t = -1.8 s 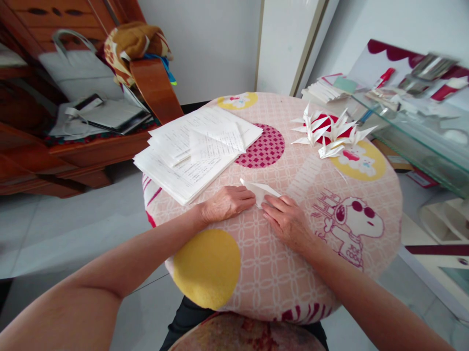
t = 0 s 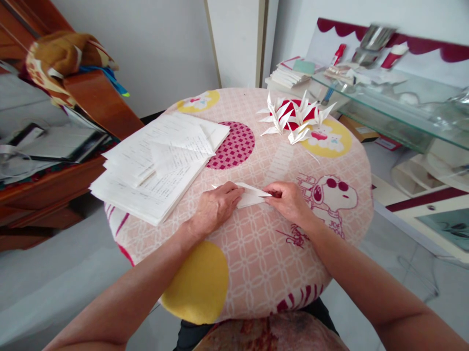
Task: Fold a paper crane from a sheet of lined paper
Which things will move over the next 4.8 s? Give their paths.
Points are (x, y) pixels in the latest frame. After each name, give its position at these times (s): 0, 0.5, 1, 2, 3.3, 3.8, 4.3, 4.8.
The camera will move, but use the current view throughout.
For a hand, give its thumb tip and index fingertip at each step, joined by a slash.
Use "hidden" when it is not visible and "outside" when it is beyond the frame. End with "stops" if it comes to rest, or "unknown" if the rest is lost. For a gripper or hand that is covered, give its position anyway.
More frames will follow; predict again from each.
left hand: (240, 197)/(243, 194) (239, 194)/(236, 198) (238, 196)/(240, 198) (239, 200)/(237, 201) (240, 199)/(239, 198) (238, 196)/(241, 198) (237, 198)/(242, 196) (241, 198)/(252, 190)
right hand: (267, 199)/(260, 195) (266, 198)/(260, 196) (265, 197)/(260, 196) (276, 195)/(261, 189) (260, 195)/(249, 193) (256, 200)/(249, 199) (254, 200)/(247, 202) (253, 200)/(245, 207)

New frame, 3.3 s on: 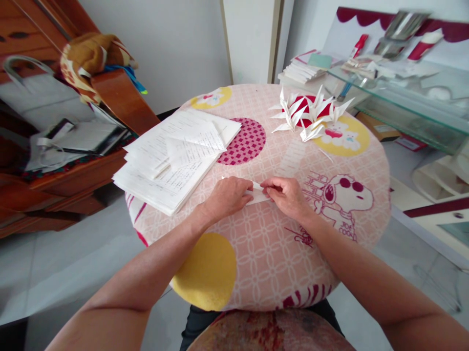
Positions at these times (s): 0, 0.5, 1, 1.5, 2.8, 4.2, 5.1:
partly folded white paper crane: (256, 192) (254, 194) (253, 194) (254, 196) (248, 192) (252, 179) (261, 176)
left hand: (249, 195)/(248, 193) (247, 191)/(250, 194) (247, 193)/(251, 192) (251, 194)/(262, 186) (253, 213)/(247, 191) (243, 167)/(239, 145) (257, 180)/(257, 171)
right hand: (269, 191)/(259, 189) (266, 196)/(258, 195) (263, 196)/(256, 198) (262, 196)/(254, 202) (262, 199)/(250, 199) (256, 179)/(254, 170) (262, 177)/(272, 183)

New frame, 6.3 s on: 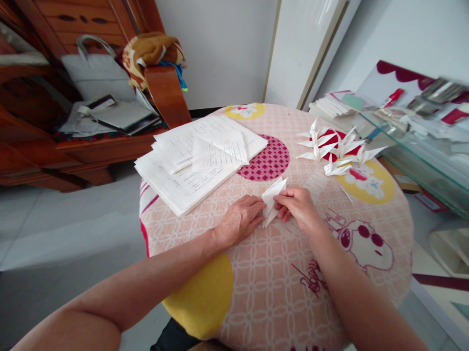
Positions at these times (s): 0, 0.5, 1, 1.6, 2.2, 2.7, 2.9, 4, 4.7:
left hand: (262, 216)/(267, 209) (263, 217)/(268, 203) (264, 217)/(268, 205) (262, 217)/(268, 201) (263, 217)/(267, 202) (266, 207)/(270, 205) stops
right hand: (273, 198)/(275, 202) (270, 197)/(272, 206) (269, 197)/(272, 206) (270, 196)/(271, 204) (270, 196)/(272, 205) (269, 196)/(270, 203) (274, 193)/(274, 200) (276, 185)/(275, 193) (276, 187)/(275, 194)

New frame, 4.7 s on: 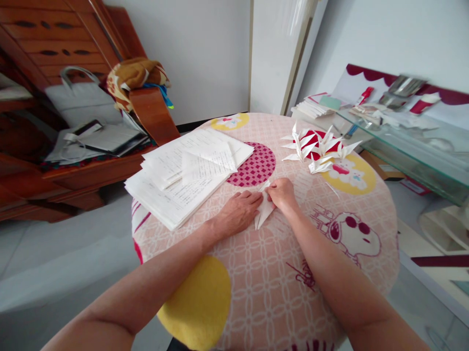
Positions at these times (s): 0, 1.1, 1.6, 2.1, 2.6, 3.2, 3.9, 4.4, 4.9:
left hand: (259, 211)/(263, 204) (260, 210)/(263, 207) (259, 206)/(264, 201) (258, 205)/(264, 199) (257, 206)/(264, 201) (256, 204)/(261, 186) (256, 193)/(257, 193) (259, 199)/(265, 196) (256, 199)/(264, 199)
right hand: (267, 190)/(266, 197) (269, 187)/(267, 189) (271, 184)/(269, 189) (267, 185)/(270, 187) (275, 179)/(273, 182) (270, 191)/(271, 193) (262, 191)/(263, 190) (267, 198)/(265, 189) (273, 201)/(272, 199)

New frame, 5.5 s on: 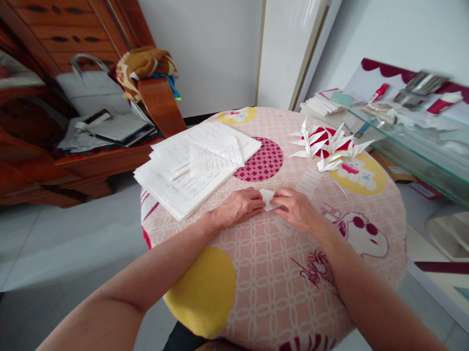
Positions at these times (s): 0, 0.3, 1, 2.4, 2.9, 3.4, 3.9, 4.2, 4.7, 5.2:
left hand: (264, 210)/(263, 211) (266, 210)/(264, 210) (263, 205)/(262, 208) (260, 205)/(259, 208) (259, 204)/(261, 207) (259, 202)/(259, 207) (259, 201)/(257, 206) (259, 202)/(256, 206) (259, 202)/(257, 203) (253, 204)/(256, 202)

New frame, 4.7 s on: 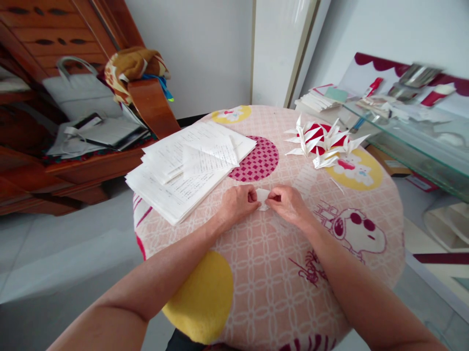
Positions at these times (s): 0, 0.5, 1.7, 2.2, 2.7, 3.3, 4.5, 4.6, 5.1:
partly folded white paper crane: (262, 198) (262, 199) (264, 199) (264, 199) (263, 198) (263, 199) (269, 197) (269, 200) (271, 204)
left hand: (256, 203)/(254, 203) (250, 204)/(252, 203) (255, 206)/(258, 208) (257, 209)/(260, 208) (259, 209)/(262, 208) (258, 197)/(265, 189) (266, 207)/(259, 213) (261, 204)/(250, 211) (262, 208)/(267, 209)
right hand: (269, 202)/(270, 205) (275, 204)/(271, 207) (274, 201)/(269, 205) (269, 203)/(269, 207) (269, 205)/(269, 204) (267, 209)/(270, 209) (273, 193)/(275, 199) stops

